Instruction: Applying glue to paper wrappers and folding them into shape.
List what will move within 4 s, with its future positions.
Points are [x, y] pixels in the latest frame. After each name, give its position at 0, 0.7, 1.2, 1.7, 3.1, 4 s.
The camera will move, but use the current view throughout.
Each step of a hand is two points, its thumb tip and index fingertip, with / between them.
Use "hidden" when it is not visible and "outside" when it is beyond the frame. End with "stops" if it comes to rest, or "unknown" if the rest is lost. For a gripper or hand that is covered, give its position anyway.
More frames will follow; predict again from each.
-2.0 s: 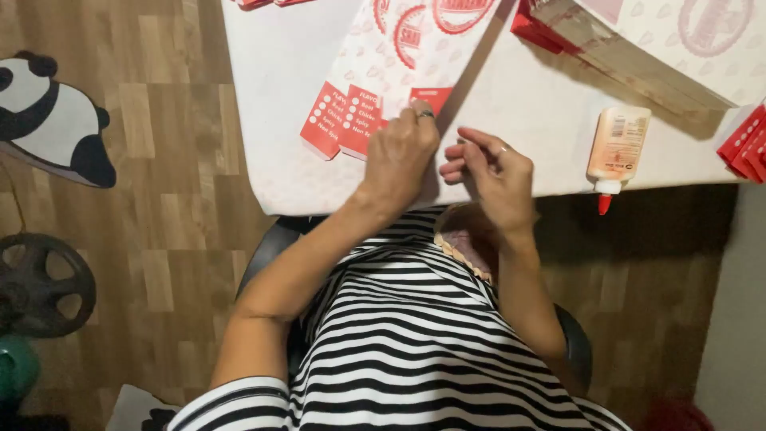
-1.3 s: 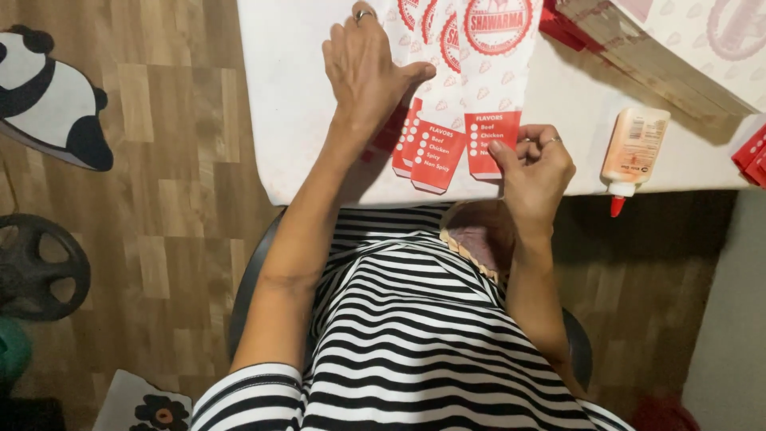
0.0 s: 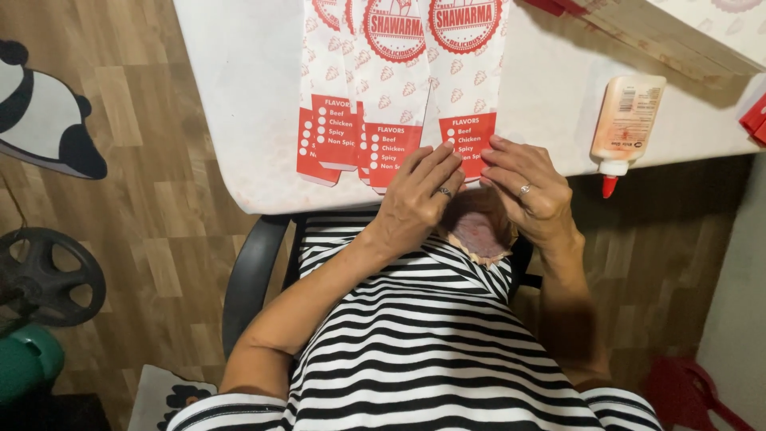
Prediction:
red and white shawarma wrapper: [394, 86] [394, 86] [394, 86] [394, 86] [316, 87] [402, 90]
left hand: [469, 182]/[462, 172] [469, 175]/[456, 181] [465, 174]/[458, 174] [375, 139]/[378, 145] [310, 96]/[290, 85] [418, 186]/[412, 180]
right hand: [479, 175]/[480, 173] [478, 173]/[485, 174] [472, 169]/[483, 163] [490, 163]/[482, 155] [365, 149]/[371, 112] [454, 151]/[458, 146]

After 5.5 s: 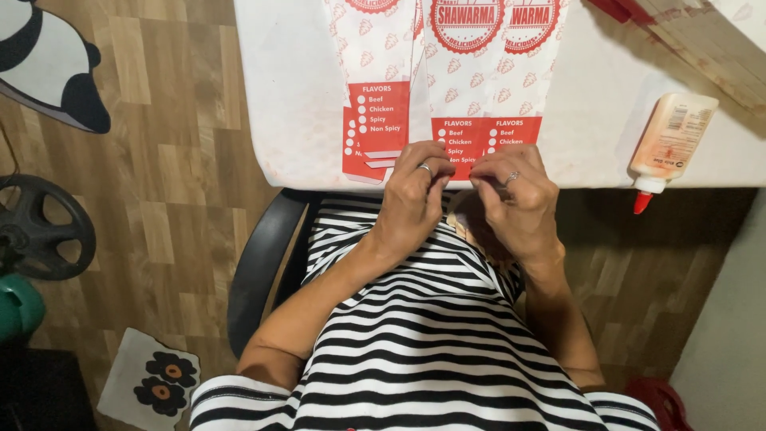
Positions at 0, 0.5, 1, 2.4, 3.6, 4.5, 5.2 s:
red and white shawarma wrapper: [378, 63] [378, 63] [380, 53] [349, 76] [388, 70] [404, 79] [404, 79]
red and white shawarma wrapper: hidden hidden hidden hidden [324, 98] [322, 97] [343, 84]
red and white shawarma wrapper: hidden hidden hidden hidden [287, 112] [276, 115] [267, 90]
red and white shawarma wrapper: hidden hidden hidden hidden [274, 113] [261, 112] [229, 92]
left hand: [445, 174]/[452, 173] [388, 144]/[385, 136] [373, 88]/[339, 78] [317, 97]/[311, 100] [298, 120]/[270, 101] [285, 127]/[259, 105] [253, 108]/[223, 91]
right hand: [474, 174]/[474, 175] [473, 174]/[470, 171] [381, 123]/[403, 122] [380, 115]/[386, 97] [405, 117]/[423, 126] [360, 122]/[366, 120] [359, 119]/[382, 119]

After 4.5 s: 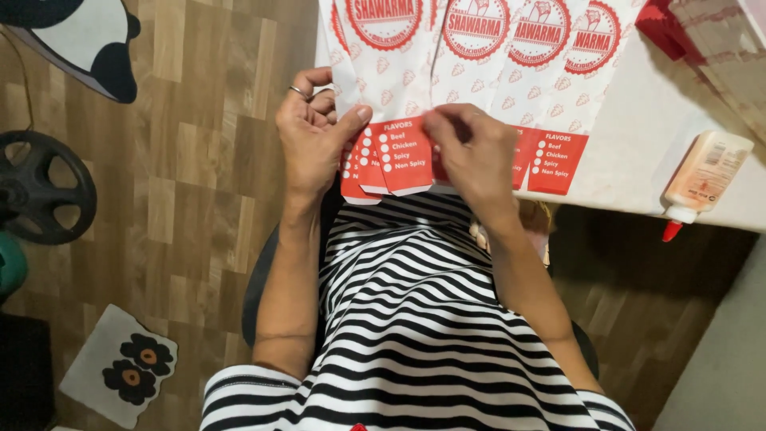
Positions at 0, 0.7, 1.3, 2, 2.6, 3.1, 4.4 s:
red and white shawarma wrapper: [396, 86] [412, 79] [419, 76] [419, 76] [419, 76] [419, 76] [414, 83]
red and white shawarma wrapper: [359, 93] [348, 71] [358, 71] stops
red and white shawarma wrapper: [341, 90] [307, 69] [256, 53] hidden hidden hidden hidden
left hand: [363, 106]/[338, 83] [327, 87]/[300, 67] [251, 46]/[213, 17] outside [451, 186]/[447, 178] [449, 182]/[445, 178] [402, 183]/[398, 163]
right hand: [429, 115]/[431, 114] [421, 114]/[445, 116] [377, 130]/[378, 108] [512, 135]/[516, 128] [465, 186]/[465, 180] [469, 182]/[463, 180] [427, 177]/[425, 165]

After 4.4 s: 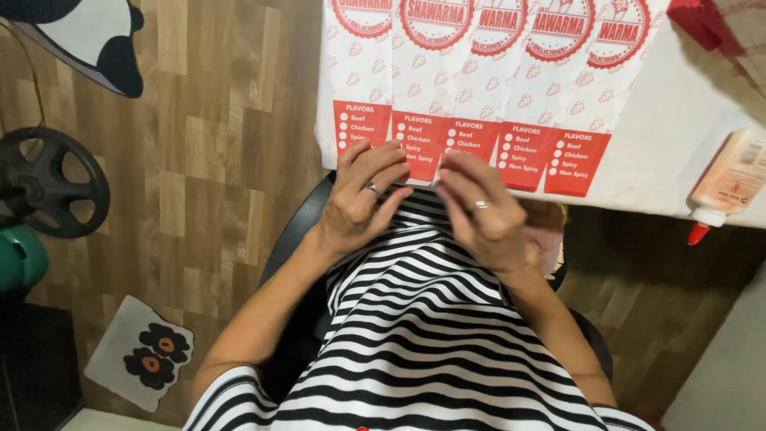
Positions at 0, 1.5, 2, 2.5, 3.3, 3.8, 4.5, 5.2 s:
glue bottle with red tip: [730, 177] [730, 177] [730, 177] [730, 177] [730, 177] [730, 177] [740, 203] [653, 212]
left hand: [413, 188]/[409, 167] [392, 176]/[400, 170] [347, 175]/[344, 169] [344, 158]/[338, 162] [357, 160]/[344, 151] [353, 179]/[376, 171] [583, 173]/[568, 176] [551, 197]/[567, 178]
right hand: [439, 183]/[437, 171] [428, 168]/[425, 163] [360, 169]/[363, 168] [361, 159]/[368, 166] [373, 162]/[369, 156] [545, 148]/[557, 130] [733, 207]/outside [638, 220]/[674, 209]

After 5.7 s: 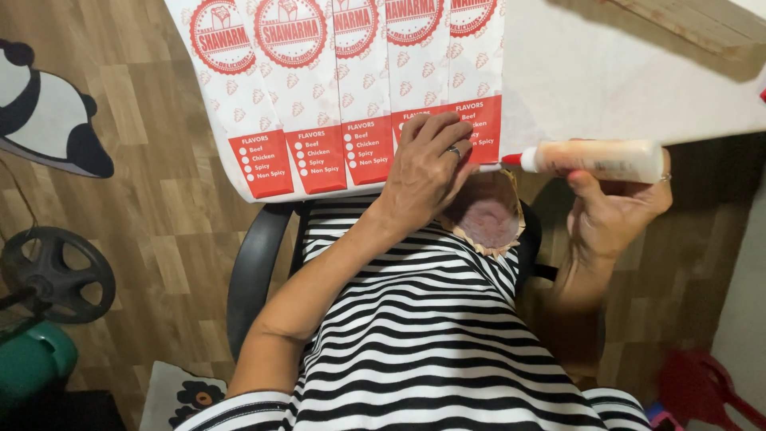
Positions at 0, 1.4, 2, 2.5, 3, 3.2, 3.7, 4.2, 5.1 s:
glue bottle with red tip: [591, 159] [600, 157] [513, 155] [519, 159] [481, 160] [514, 157] [473, 156] [408, 168] [449, 157]
left hand: [477, 161]/[466, 145] [451, 151]/[462, 136] [419, 183]/[417, 157] [425, 171]/[417, 156] [409, 155]/[417, 156] [408, 154]/[418, 156] [362, 175]/[356, 174] [363, 197]/[352, 169] [341, 170]/[355, 168]
right hand: [577, 173]/[625, 152] [594, 170]/[621, 139] [497, 171]/[529, 148] [506, 174]/[532, 152] [461, 173]/[494, 155] [499, 172]/[532, 153] [453, 172]/[489, 141] [379, 186]/[404, 156] [435, 174]/[461, 148]

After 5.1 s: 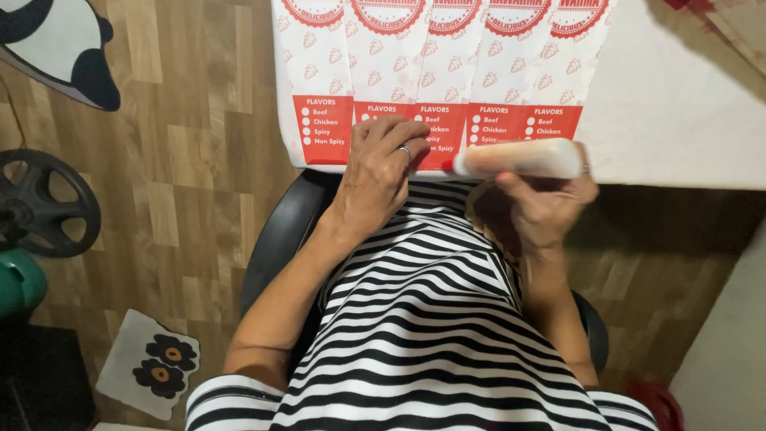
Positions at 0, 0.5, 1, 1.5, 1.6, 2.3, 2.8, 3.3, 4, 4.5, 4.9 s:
glue bottle with red tip: [518, 159] [501, 153] [416, 154] [456, 162] [446, 160] [478, 155] [390, 145] [384, 142] [384, 152] [398, 147] [494, 108]
left hand: [410, 151]/[427, 152] [375, 158]/[371, 153] [374, 179]/[366, 155] [379, 165]/[368, 153] [376, 163]/[367, 154] [323, 146]/[334, 145] [315, 176]/[306, 144] [312, 174]/[302, 147] [307, 166]/[303, 149] [294, 175]/[307, 147] [283, 171]/[306, 142]
right hand: [503, 174]/[533, 153] [486, 173]/[513, 151] [403, 165]/[427, 142] [418, 178]/[450, 149] [436, 175]/[462, 154] [463, 169]/[489, 149] [379, 163]/[407, 133] [380, 158]/[396, 132] [376, 164]/[396, 140] [393, 160]/[416, 129] [490, 120]/[511, 100]

